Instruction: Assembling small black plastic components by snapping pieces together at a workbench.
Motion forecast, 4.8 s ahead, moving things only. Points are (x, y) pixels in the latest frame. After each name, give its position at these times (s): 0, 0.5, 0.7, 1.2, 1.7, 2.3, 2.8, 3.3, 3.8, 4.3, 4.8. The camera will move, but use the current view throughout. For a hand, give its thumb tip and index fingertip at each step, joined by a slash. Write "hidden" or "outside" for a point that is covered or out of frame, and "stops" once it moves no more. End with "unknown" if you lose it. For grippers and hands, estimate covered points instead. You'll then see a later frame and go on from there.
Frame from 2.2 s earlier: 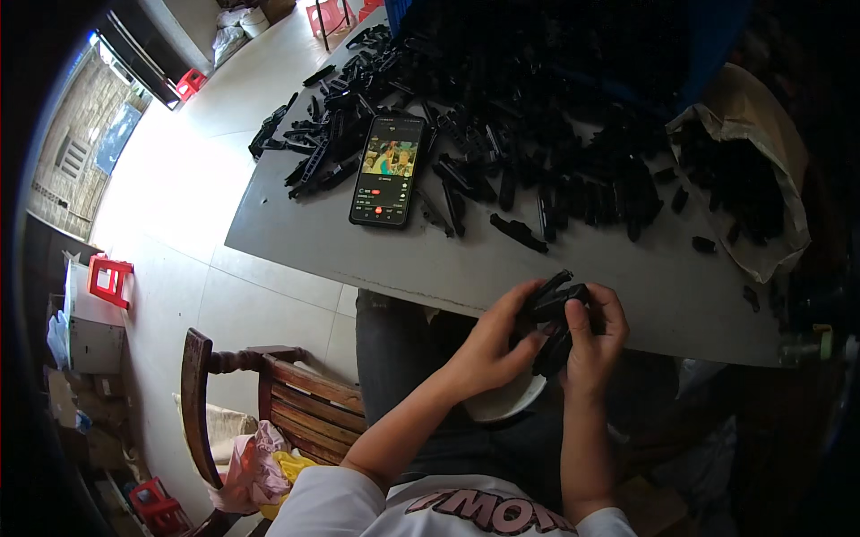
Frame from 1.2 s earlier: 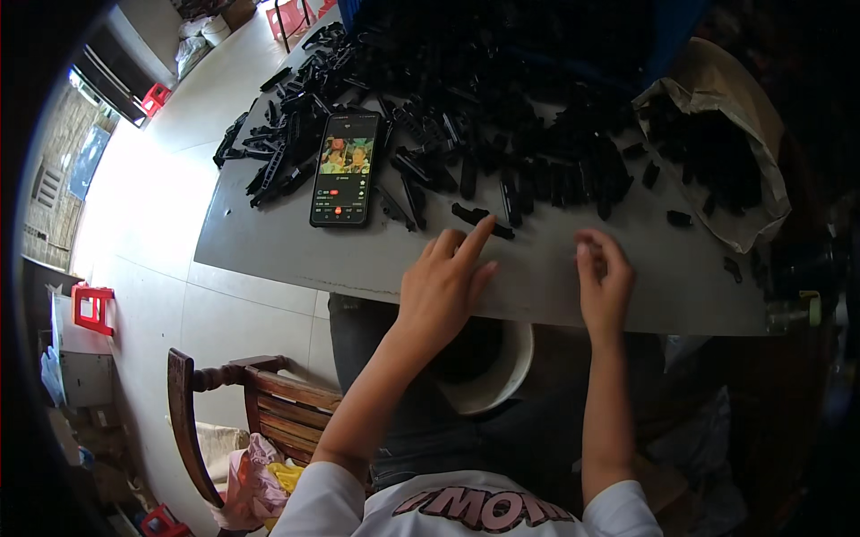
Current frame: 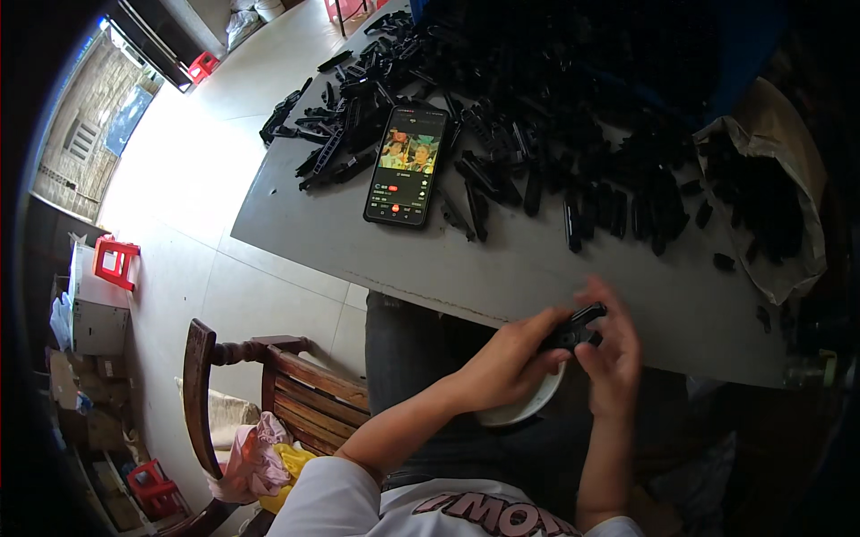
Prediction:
long black plastic shell: (454, 219) (475, 237) (484, 246) (527, 281) (566, 311) hidden hidden hidden hidden hidden hidden
short black plastic insert: (640, 217) (645, 238) (626, 240) (627, 274) (582, 327) hidden hidden hidden hidden hidden hidden
long black plastic shell: (477, 212) (477, 212) (477, 212) (477, 212) (477, 212) (477, 212) (486, 237) (547, 296) (548, 350) hidden hidden
short black plastic insert: hidden hidden hidden (645, 223) (645, 223) (645, 223) (614, 208) (561, 318) (560, 359) hidden hidden
long black plastic shell: (572, 222) (572, 222) (572, 222) (572, 222) (572, 222) (572, 222) (572, 222) (572, 222) (572, 222) (573, 251) (573, 280)
short black plastic insert: hidden hidden hidden hidden hidden hidden hidden (651, 227) (651, 227) (651, 227) (630, 257)
left hand: (564, 356)/(571, 314) (459, 251)/(472, 205) (467, 269)/(482, 226) (531, 302)/(519, 280) (559, 343)/(564, 307) (485, 234)/(490, 201) (487, 252)/(478, 221) (543, 326)/(535, 288) (526, 378)/(539, 337) (551, 247)/(576, 218) (553, 297)/(559, 272)
right hand: (578, 333)/(596, 300) (630, 233)/(642, 220) (615, 241)/(632, 228) (629, 288)/(640, 273) (577, 323)/(601, 297) (629, 254)/(638, 241) (616, 227)/(627, 220) (572, 334)/(576, 306) (543, 369)/(561, 334) (635, 253)/(644, 238) (631, 255)/(639, 231)

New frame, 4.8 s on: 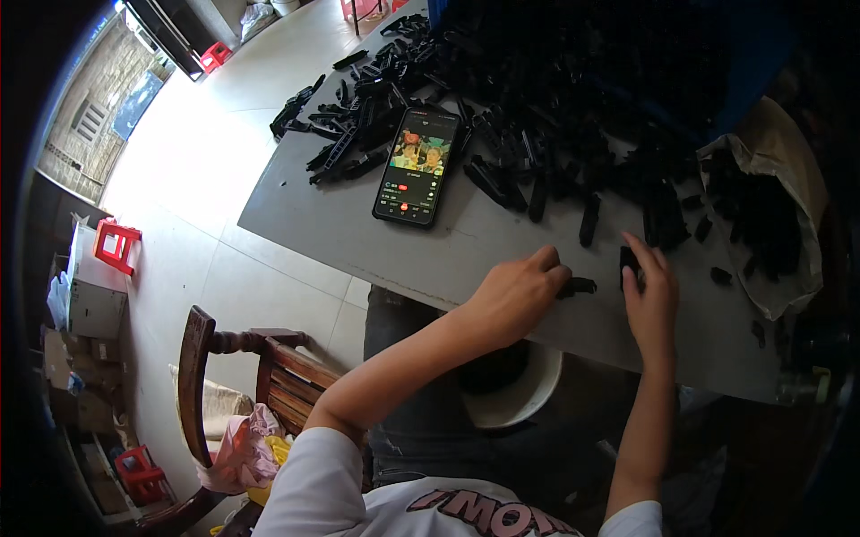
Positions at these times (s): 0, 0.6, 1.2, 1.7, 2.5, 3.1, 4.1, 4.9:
long black plastic shell: (572, 286) (596, 306) hidden hidden hidden hidden hidden hidden
short black plastic insert: (629, 266) (599, 328) hidden hidden hidden hidden hidden hidden
long black plastic shell: hidden hidden hidden (562, 221) (587, 332) hidden hidden hidden
short black plastic insert: hidden hidden hidden (655, 260) (602, 346) hidden hidden hidden
long black plastic shell: hidden hidden hidden hidden (532, 259) (541, 249) (583, 330) (543, 372)
short black plastic insert: hidden hidden hidden hidden (696, 267) (696, 267) (604, 327) (565, 374)
left hand: (552, 302)/(559, 278) (581, 344)/(582, 299) (493, 205)/(510, 167) (548, 229)/(555, 212) (584, 360)/(592, 324) (541, 294)/(545, 261) (587, 360)/(581, 316) (537, 379)/(557, 342)
right hand: (630, 265)/(638, 243) (598, 330)/(615, 318) (667, 276)/(670, 270) (654, 271)/(665, 259) (600, 354)/(618, 320) (711, 285)/(709, 279) (613, 333)/(610, 291) (544, 386)/(559, 362)

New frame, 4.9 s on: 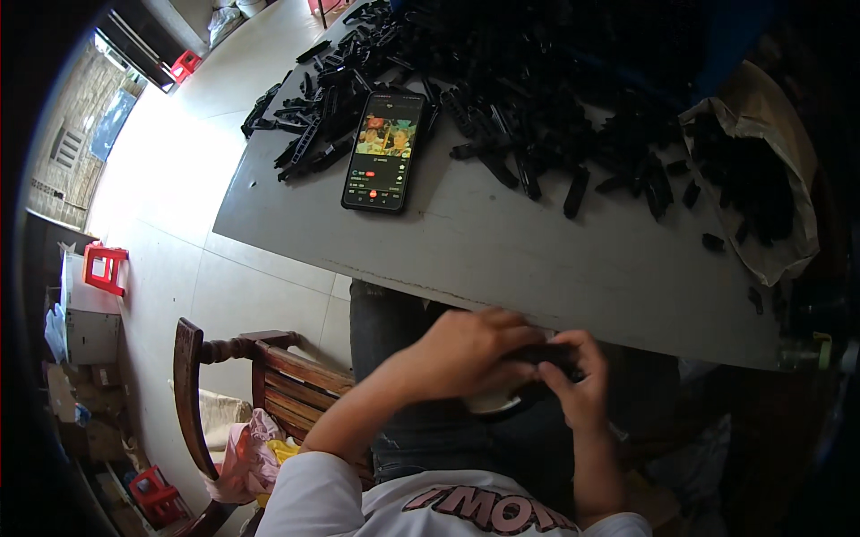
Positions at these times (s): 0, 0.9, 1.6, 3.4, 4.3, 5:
long black plastic shell: hidden (502, 220) (569, 267) hidden hidden hidden
short black plastic insert: hidden (645, 214) (581, 295) hidden hidden hidden
long black plastic shell: (499, 169) (499, 169) (499, 169) (565, 252) (583, 304) hidden
short black plastic insert: hidden hidden hidden (583, 303) (587, 322) hidden
left hand: (526, 362)/(544, 322) (503, 241)/(500, 200) (565, 294)/(559, 259) (564, 290)/(552, 245) (567, 336)/(578, 299) (467, 163)/(482, 136)
right hand: (535, 368)/(548, 342) (644, 217)/(653, 194) (578, 311)/(591, 274) (605, 301)/(605, 279) (584, 327)/(593, 294) (665, 231)/(668, 220)

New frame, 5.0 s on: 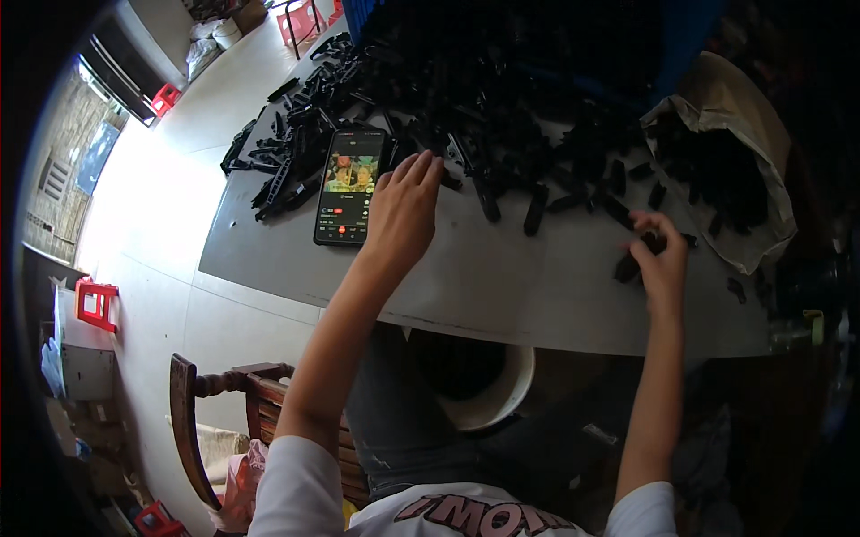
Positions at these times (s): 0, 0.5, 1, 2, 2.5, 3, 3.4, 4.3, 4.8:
long black plastic shell: (447, 179) (476, 232) (549, 303) hidden hidden hidden hidden hidden hidden
short black plastic insert: (617, 211) (639, 249) (571, 328) hidden hidden hidden hidden hidden hidden
long black plastic shell: (486, 197) (486, 197) (486, 197) (486, 197) (491, 246) (552, 293) (546, 321) hidden hidden
short black plastic insert: hidden hidden hidden hidden (620, 220) (568, 309) (565, 320) hidden hidden
long black plastic shell: hidden hidden hidden hidden hidden hidden hidden (511, 230) (530, 271)
short black plastic insert: hidden hidden hidden hidden (566, 203) (566, 203) (566, 203) (572, 234) (541, 288)
left hand: (431, 193)/(444, 165) (469, 246)/(467, 226) (549, 348)/(540, 295) (482, 270)/(500, 242) (479, 248)/(481, 235) (555, 332)/(548, 292) (552, 344)/(560, 300) (505, 218)/(509, 224) (533, 309)/(525, 273)
right hand: (633, 238)/(635, 227) (632, 254)/(638, 234) (568, 346)/(574, 322) (548, 326)/(551, 296) (613, 218)/(616, 204) (568, 323)/(578, 289) (561, 332)/(566, 293) (586, 240)/(590, 225) (545, 294)/(557, 276)

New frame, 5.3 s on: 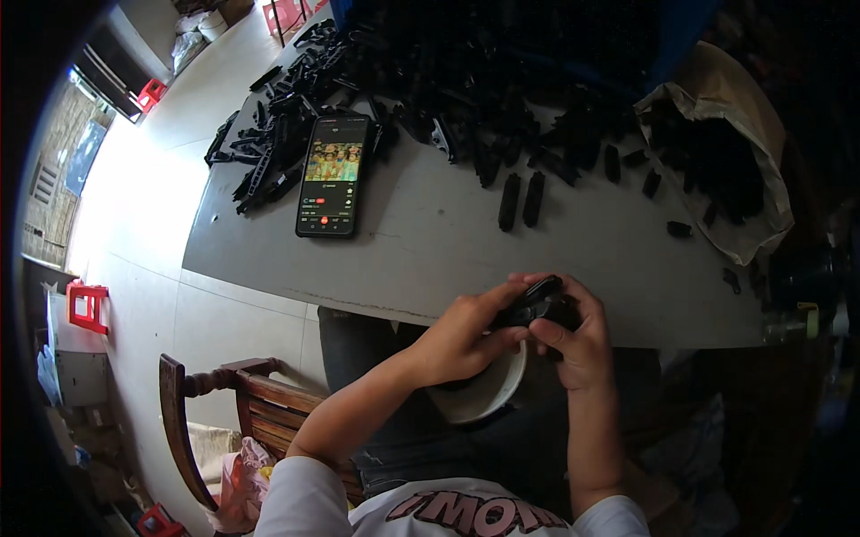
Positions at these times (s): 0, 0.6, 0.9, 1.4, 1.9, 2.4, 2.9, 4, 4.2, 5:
long black plastic shell: (509, 201) (509, 201) (509, 201) (512, 252) (535, 300) (520, 331) (485, 371) hidden hidden hidden
short black plastic insert: (679, 230) (679, 230) (675, 231) (607, 272) (548, 322) (515, 352) (492, 379) hidden hidden hidden
long black plastic shell: (533, 199) (533, 199) (533, 199) (533, 199) (533, 199) (533, 199) (533, 199) (541, 226) (533, 240) (523, 250)
short black plastic insert: (611, 164) (611, 164) (611, 164) (611, 164) (611, 164) (611, 164) (611, 164) (610, 187) (609, 191) (560, 276)
left hand: (521, 335)/(533, 289) (477, 206)/(507, 187) (481, 204)/(511, 191) (507, 277)/(507, 241) (541, 337)/(532, 286) (516, 362)/(523, 317) (471, 394)/(479, 356) (521, 224)/(539, 208) (521, 254)/(525, 231) (529, 269)/(522, 251)
right hand: (534, 319)/(541, 279) (677, 253)/(680, 238) (680, 241)/(681, 225) (606, 273)/(605, 256) (558, 329)/(572, 311) (523, 355)/(544, 321) (478, 391)/(490, 358) (614, 174)/(627, 157) (613, 200)/(624, 182) (573, 281)/(574, 252)

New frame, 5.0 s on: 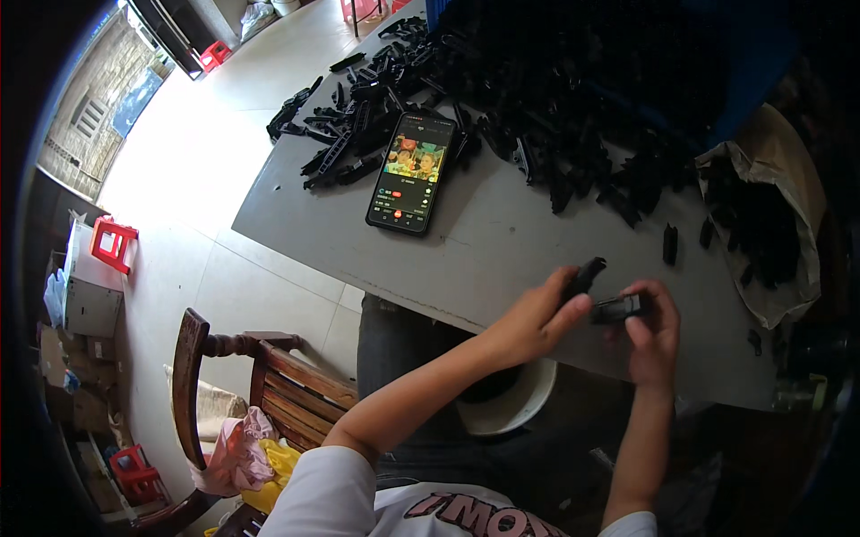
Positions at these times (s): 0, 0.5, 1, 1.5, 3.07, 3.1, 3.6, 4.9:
long black plastic shell: (582, 279) (599, 312) hidden hidden hidden hidden hidden hidden
short black plastic insert: (615, 309) (603, 328) hidden hidden hidden hidden hidden hidden
long black plastic shell: hidden hidden hidden (547, 198) (575, 235) (572, 237) (590, 291) hidden
left hand: (585, 298)/(579, 280) (584, 344)/(595, 304) (590, 213)/(582, 192) (546, 244)/(557, 222) (542, 243)/(556, 220) (541, 249)/(554, 224) (589, 313)/(585, 291) (566, 264)/(584, 235)
right hand: (621, 316)/(626, 289) (602, 323)/(619, 298) (673, 257)/(681, 252) (663, 272)/(668, 259) (633, 214)/(636, 197) (634, 216)/(638, 198) (618, 327)/(614, 295) (647, 256)/(651, 242)

